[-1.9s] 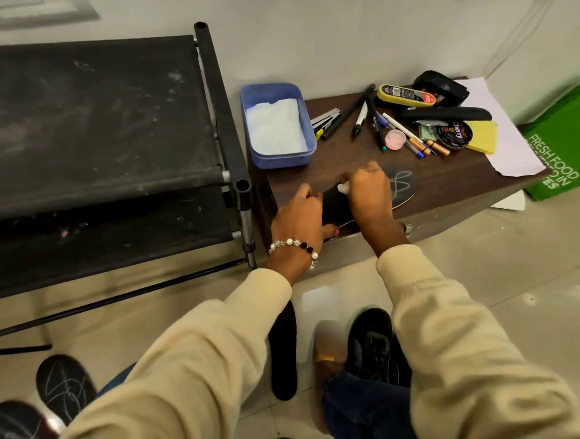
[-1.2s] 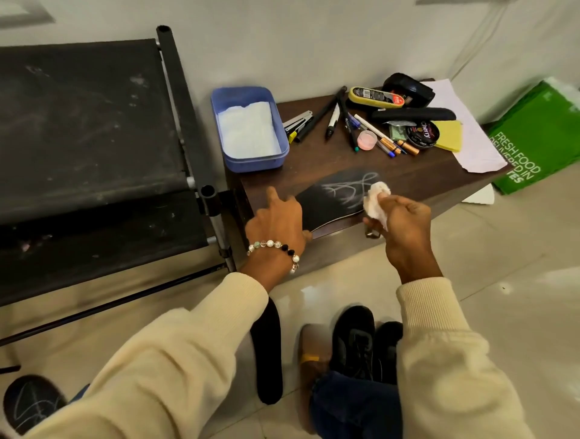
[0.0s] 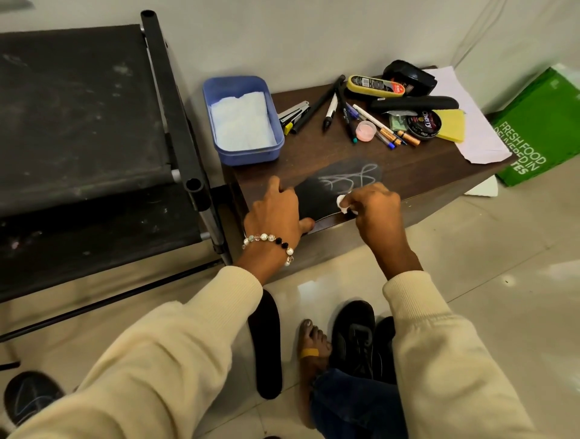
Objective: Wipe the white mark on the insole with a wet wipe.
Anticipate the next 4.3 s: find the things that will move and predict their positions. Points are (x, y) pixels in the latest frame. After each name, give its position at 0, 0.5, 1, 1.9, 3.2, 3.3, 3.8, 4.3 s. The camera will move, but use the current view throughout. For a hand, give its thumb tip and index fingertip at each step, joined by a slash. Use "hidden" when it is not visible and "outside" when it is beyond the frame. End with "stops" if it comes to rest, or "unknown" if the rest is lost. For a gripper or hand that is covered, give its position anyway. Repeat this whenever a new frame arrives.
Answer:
white wet wipe: (343, 203) (345, 195) (343, 189) (333, 180) (311, 175) (322, 170) (318, 172) (317, 178)
right hand: (356, 210)/(342, 195) (357, 203)/(347, 189) (355, 194)/(349, 182) (345, 190)/(338, 172) (329, 178)/(311, 167) (339, 174)/(325, 161) (333, 177)/(319, 164) (331, 184)/(317, 174)

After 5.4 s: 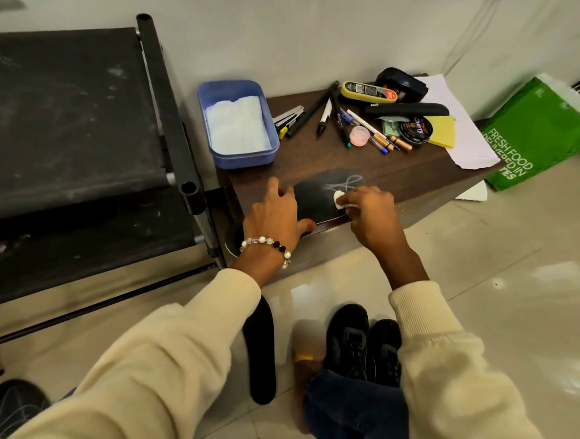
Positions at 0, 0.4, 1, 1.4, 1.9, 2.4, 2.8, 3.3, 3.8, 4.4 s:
white wet wipe: (339, 199) (341, 200) (343, 200) (338, 200) (329, 190) (315, 187) (322, 176) (322, 185) (328, 174) (320, 176)
right hand: (351, 209)/(340, 191) (353, 211)/(342, 192) (355, 209)/(346, 196) (350, 205)/(343, 195) (339, 197)/(334, 192) (323, 196)/(320, 181) (331, 186)/(330, 173) (328, 176)/(325, 163) (331, 178)/(326, 158) (328, 183)/(322, 168)

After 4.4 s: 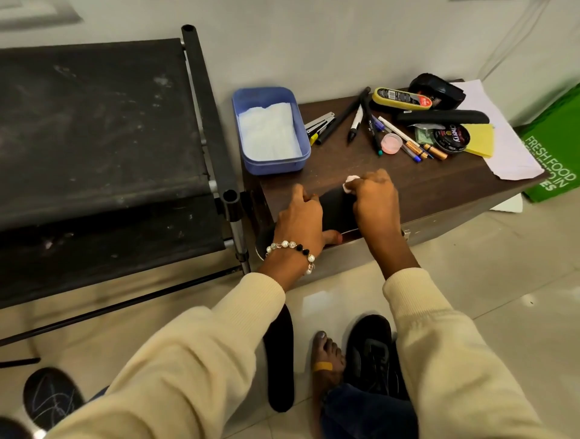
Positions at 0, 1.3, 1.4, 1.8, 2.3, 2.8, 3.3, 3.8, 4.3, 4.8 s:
white wet wipe: (351, 184) (342, 193) (352, 193) (357, 209) (346, 200) (330, 208) (348, 218) (372, 212) (386, 195) (386, 190)
left hand: (338, 233)/(316, 204) (340, 231)/(317, 204) (339, 230)/(315, 203) (340, 230)/(316, 200) (338, 231)/(316, 202) (338, 228)/(317, 204) (345, 229)/(325, 186) stops
right hand: (359, 191)/(352, 176) (355, 203)/(340, 188) (363, 201)/(349, 185) (366, 220)/(353, 205) (358, 207)/(349, 194) (339, 218)/(328, 209) (360, 226)/(346, 215) (382, 218)/(369, 202) (394, 203)/(393, 188) (399, 194)/(394, 184)

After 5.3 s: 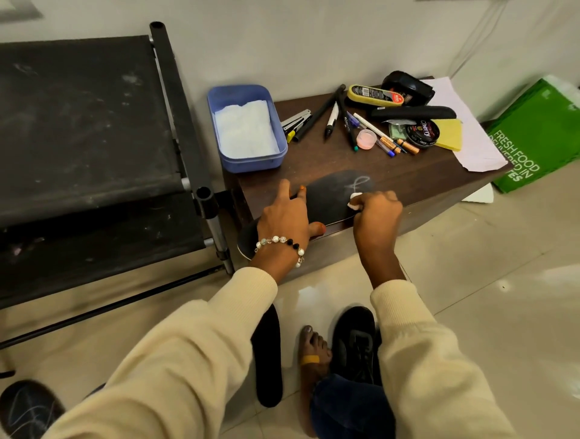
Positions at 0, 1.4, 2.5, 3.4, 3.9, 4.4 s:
white wet wipe: (354, 200) (327, 197) (353, 185) (339, 171) (350, 167) (358, 173)
right hand: (365, 204)/(363, 196) (340, 202)/(328, 189) (364, 191)/(360, 178) (351, 174)/(347, 163) (360, 171)/(359, 162) (369, 176)/(365, 166)

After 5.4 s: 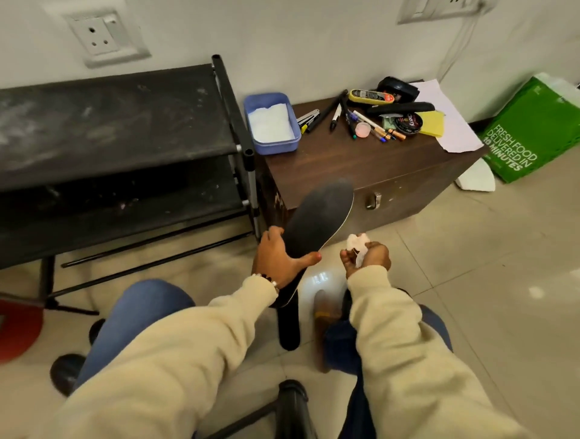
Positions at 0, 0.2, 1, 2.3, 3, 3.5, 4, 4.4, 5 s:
white wet wipe: (357, 246) (309, 279) hidden (135, 320) (129, 354) (54, 342) outside (182, 185) (350, 183)
black insole with faint white marks: (310, 235) (274, 278) (256, 305) stops
black insole with bold white scribbles: (117, 343) (117, 343) (117, 343) (117, 343) (119, 354) (50, 366) outside (156, 180) (335, 177)
left hand: (321, 255)/(285, 235) (280, 288)/(257, 281) (247, 318)/(247, 310) (75, 348)/(80, 353) (114, 368)/(108, 366) (31, 375)/(39, 371) outside (106, 187)/(103, 170) (319, 209)/(303, 185)
right hand: (362, 247)/(358, 238) (309, 274)/(305, 272) (271, 319)/(267, 318) (129, 329)/(124, 321) (123, 353)/(128, 355) (49, 342)/(47, 344) outside (170, 179)/(176, 166) (343, 179)/(351, 176)

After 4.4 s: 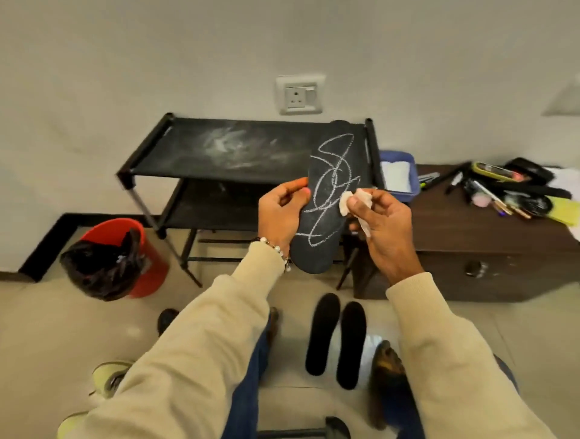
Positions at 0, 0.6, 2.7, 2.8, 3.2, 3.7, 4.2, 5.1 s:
white wet wipe: (354, 205) (468, 245) hidden (405, 235) (405, 236) (410, 239) (411, 244) (420, 255)
black insole with bold white scribbles: (329, 197) (452, 236) (439, 231) (439, 230) (439, 231) (441, 229) stops
left hand: (307, 193)/(309, 183) (431, 259)/(418, 235) (408, 249)/(402, 228) (407, 247)/(402, 228) (406, 250)/(398, 229) (406, 250)/(396, 230) (411, 252)/(397, 229) (416, 253)/(398, 231)
right hand: (350, 199)/(355, 192) (461, 240)/(469, 239) unknown

